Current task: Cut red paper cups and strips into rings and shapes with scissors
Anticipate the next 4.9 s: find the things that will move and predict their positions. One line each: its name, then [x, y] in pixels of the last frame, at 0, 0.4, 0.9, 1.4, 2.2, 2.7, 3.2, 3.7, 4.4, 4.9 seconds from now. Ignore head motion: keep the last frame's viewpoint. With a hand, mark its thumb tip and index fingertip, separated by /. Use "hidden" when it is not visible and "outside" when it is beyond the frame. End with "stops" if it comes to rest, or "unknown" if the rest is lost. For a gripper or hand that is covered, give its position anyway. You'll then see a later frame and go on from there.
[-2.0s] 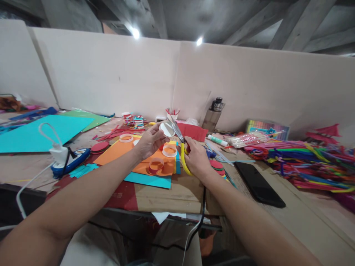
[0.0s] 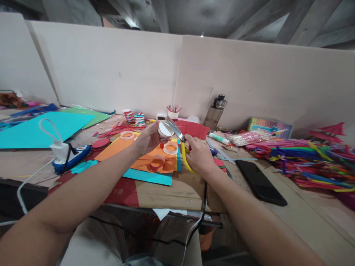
left hand: [159, 119]/[168, 126] [161, 123]/[170, 131] [159, 118]/[170, 129] [164, 129]/[169, 129] [161, 124]/[170, 127] [162, 125]/[171, 131] [161, 122]/[169, 126] [163, 129]/[170, 133] [162, 127]/[167, 126] [161, 128]/[170, 130]

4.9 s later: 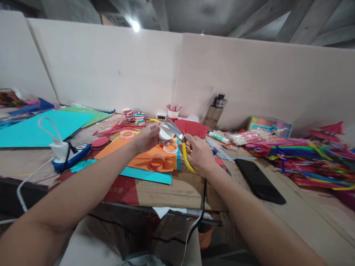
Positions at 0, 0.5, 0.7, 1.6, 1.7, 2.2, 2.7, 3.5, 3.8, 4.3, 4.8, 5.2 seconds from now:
left hand: [161, 127]/[170, 129] [157, 120]/[167, 126] [160, 125]/[168, 128] [159, 122]/[166, 125] [160, 125]/[167, 127] [160, 123]/[168, 131] [159, 127]/[167, 125] [158, 120]/[166, 129] [157, 119]/[166, 126] [158, 124]/[168, 131] [157, 120]/[168, 132] [168, 143]/[170, 126]

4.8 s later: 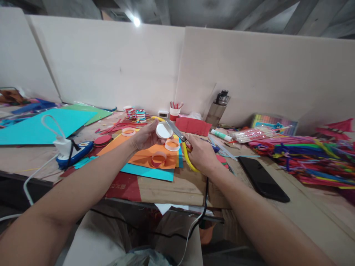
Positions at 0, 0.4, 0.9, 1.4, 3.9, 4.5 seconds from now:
yellow-handled scissors: [184, 140] [190, 137] [189, 138] [189, 140] [195, 135] [196, 136]
white paper cup bottom: [164, 131] [169, 130] [168, 129] [154, 137] [144, 136] [144, 136]
red paper cup ring: [159, 160] [159, 160] [159, 160] [159, 160] [175, 130] [176, 133]
left hand: [159, 117]/[170, 130] [170, 140]/[172, 123] [165, 128]/[171, 123] [155, 135]/[157, 133] [184, 133]/[175, 134] [173, 137]/[168, 132]
right hand: [189, 146]/[183, 136] [187, 140]/[187, 140] [184, 142]/[185, 139] [185, 142]/[186, 136] [186, 135]/[186, 135] [184, 137]/[188, 132]

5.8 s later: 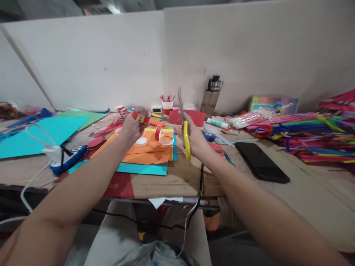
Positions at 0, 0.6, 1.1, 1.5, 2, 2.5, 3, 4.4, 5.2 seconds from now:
red paper cup ring: [138, 117] [151, 124] [152, 126] [152, 125] [150, 125] [146, 121] [149, 124] stops
left hand: [149, 109]/[145, 115] [158, 116]/[154, 118] [158, 117]/[153, 119] [157, 114]/[153, 118] [156, 114]/[154, 119] [154, 113]/[150, 118] [156, 116]/[154, 119] stops

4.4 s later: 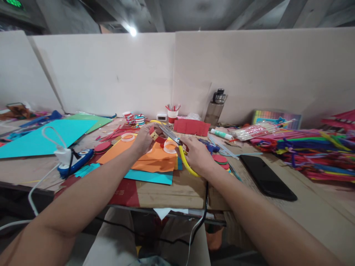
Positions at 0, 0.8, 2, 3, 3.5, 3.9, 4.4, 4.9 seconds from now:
red paper cup ring: [156, 132] [156, 133] [157, 133] [156, 135] [157, 135] [158, 135] [156, 133] [149, 128]
left hand: [166, 129]/[161, 131] [166, 128]/[160, 131] [163, 126]/[160, 128] [166, 131]/[161, 135] [165, 134]/[163, 135] [162, 128]/[159, 129] [160, 126]/[157, 130] [154, 129]/[151, 126]
right hand: [177, 147]/[177, 142] [180, 147]/[179, 145] [182, 148]/[179, 145] [178, 149]/[177, 143] [179, 150]/[178, 145] [180, 150]/[179, 144] [189, 148]/[184, 134] [188, 148]/[183, 129]

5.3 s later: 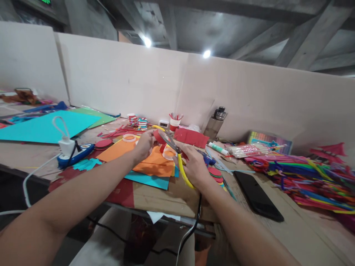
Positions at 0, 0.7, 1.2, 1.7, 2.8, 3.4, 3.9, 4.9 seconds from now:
red paper cup ring: [160, 137] [151, 131] [160, 141] [161, 142] [161, 142] [161, 143] stops
left hand: [162, 137]/[160, 136] [158, 125]/[155, 128] [170, 137]/[164, 137] [170, 138]/[166, 138] [169, 136]/[162, 137] [170, 139]/[164, 138] [170, 138]/[164, 139] [172, 140]/[167, 140]

